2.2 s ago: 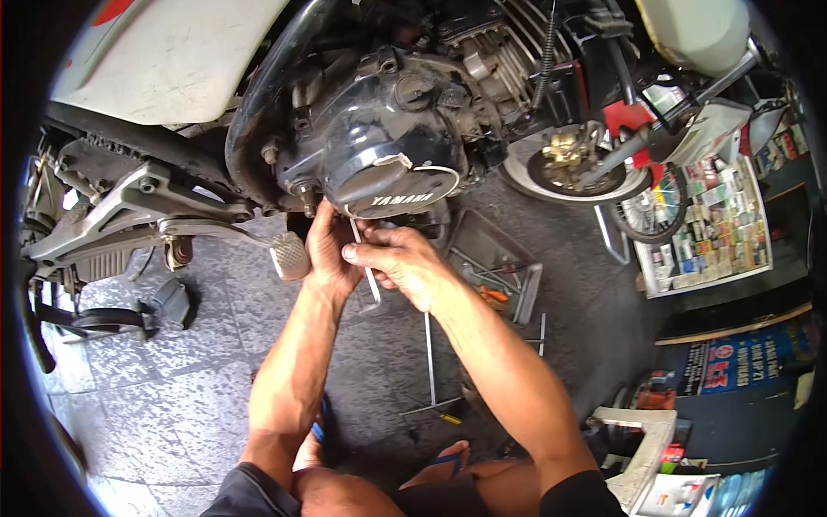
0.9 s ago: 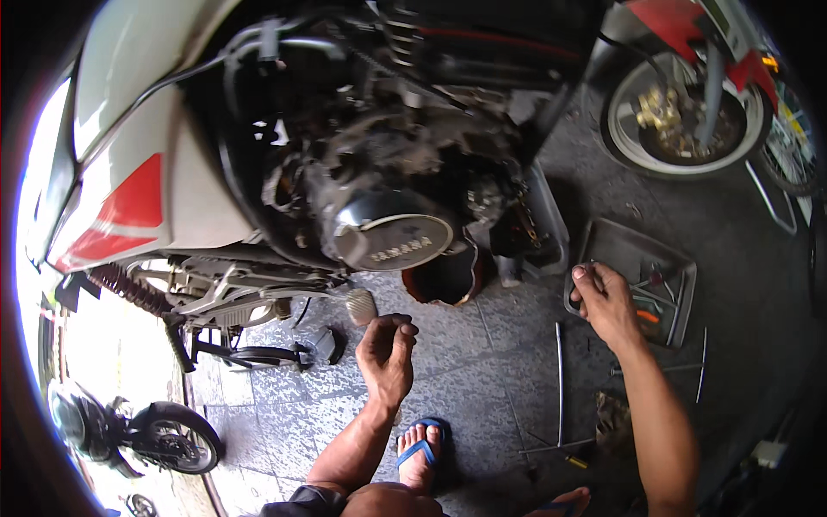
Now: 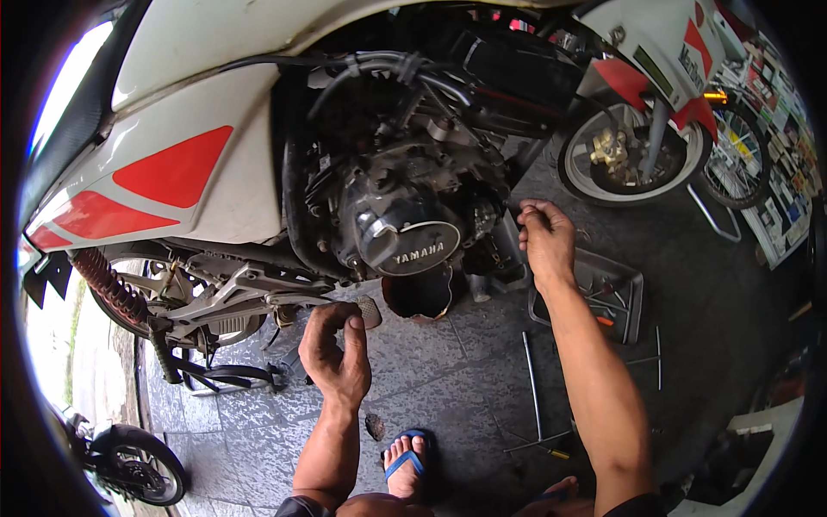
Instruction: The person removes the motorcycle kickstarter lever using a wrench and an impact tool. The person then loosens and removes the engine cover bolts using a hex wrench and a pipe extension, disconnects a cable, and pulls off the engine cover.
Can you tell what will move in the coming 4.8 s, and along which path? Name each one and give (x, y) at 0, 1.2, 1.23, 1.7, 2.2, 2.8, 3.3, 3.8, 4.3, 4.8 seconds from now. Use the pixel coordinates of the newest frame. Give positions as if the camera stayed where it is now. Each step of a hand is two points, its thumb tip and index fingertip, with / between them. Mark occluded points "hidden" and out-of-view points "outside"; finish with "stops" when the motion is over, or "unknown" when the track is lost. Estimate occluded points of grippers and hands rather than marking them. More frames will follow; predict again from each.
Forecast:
black cable with coiled spring sheath: (446, 110) (424, 114) (426, 115) (436, 110) (411, 136) (405, 164) (458, 145) (375, 155) (365, 173) (356, 178)
left hand: (354, 318)/(354, 316) (465, 134)/(453, 142) (467, 136)/(456, 146) (477, 130)/(475, 147) (451, 159)/(454, 172) (430, 268)/(401, 208) (472, 308)/(464, 265) (375, 253)/(369, 249) (347, 258)/(335, 246) (360, 260)/(348, 252)
right hand: (525, 207)/(521, 205) (497, 173)/(493, 160) (498, 173)/(494, 159) (501, 158)/(500, 146) (463, 236)/(460, 223) (426, 206)/(422, 209) (474, 201)/(465, 201) (429, 241)/(420, 209) unknown

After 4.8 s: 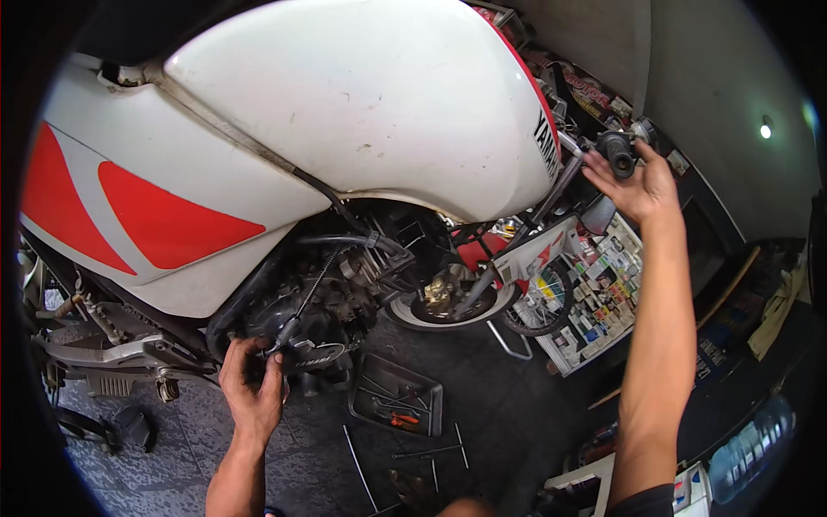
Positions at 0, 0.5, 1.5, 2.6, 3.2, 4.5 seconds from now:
black cable with coiled spring sheath: (310, 295) (302, 303) (328, 287) (317, 263) stops
left hand: (278, 356)/(269, 347) (272, 357)/(262, 342) (278, 353)/(263, 338) (276, 402)/(272, 398) (251, 369)/(223, 338) (252, 365)/(230, 326)
right hand: (640, 141)/(611, 150) (612, 150)/(613, 154) (323, 327)/(331, 301) (400, 322)/(390, 326) (311, 385)/(305, 400) (353, 317)/(352, 312)

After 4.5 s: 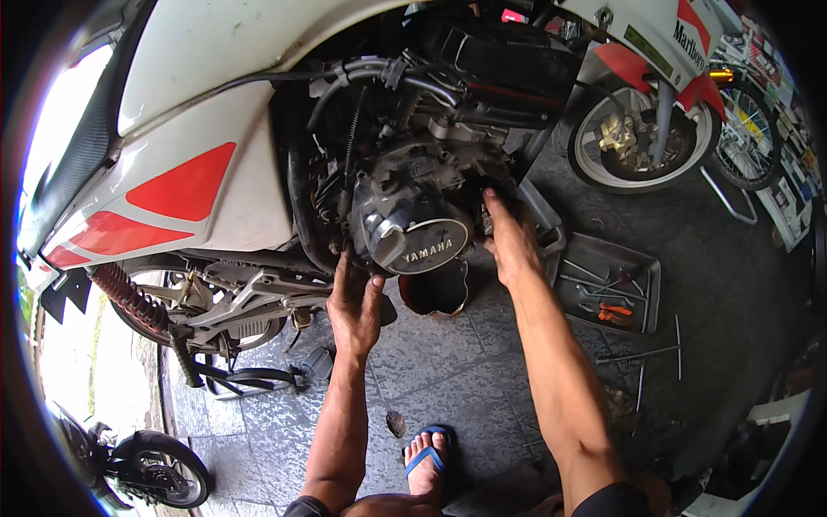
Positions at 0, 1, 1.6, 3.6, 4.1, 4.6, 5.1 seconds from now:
silver metal pipe wrench extension: (640, 386) (640, 386) (650, 386) (484, 208) (492, 200) stops
left hand: (379, 278)/(351, 247) (360, 276)/(335, 250) (379, 282)/(350, 252) (389, 276)/(360, 246) (380, 278)/(350, 249) stops
right hand: (491, 192)/(501, 188) (566, 413)/(572, 413) (644, 406)/(649, 407) (493, 214)/(469, 216) (511, 228)/(482, 230) stops

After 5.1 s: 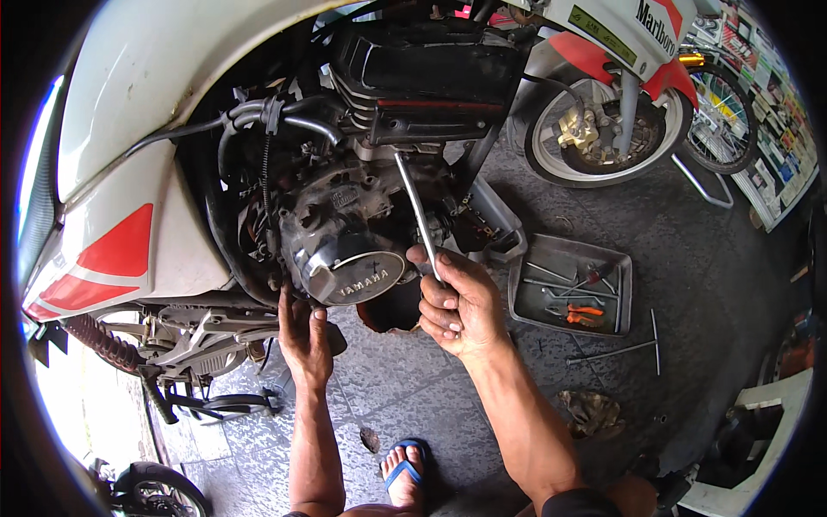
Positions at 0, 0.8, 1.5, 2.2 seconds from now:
silver metal pipe wrench extension: (419, 220) (412, 221) (422, 245) (397, 274)
left hand: (319, 308)/(287, 282) (420, 249)/(430, 231) (412, 260)/(412, 252) (413, 275)/(411, 266)
right hand: (447, 254)/(414, 256) (439, 257)/(421, 271) (487, 243)/(411, 288) (422, 319)/(424, 313)

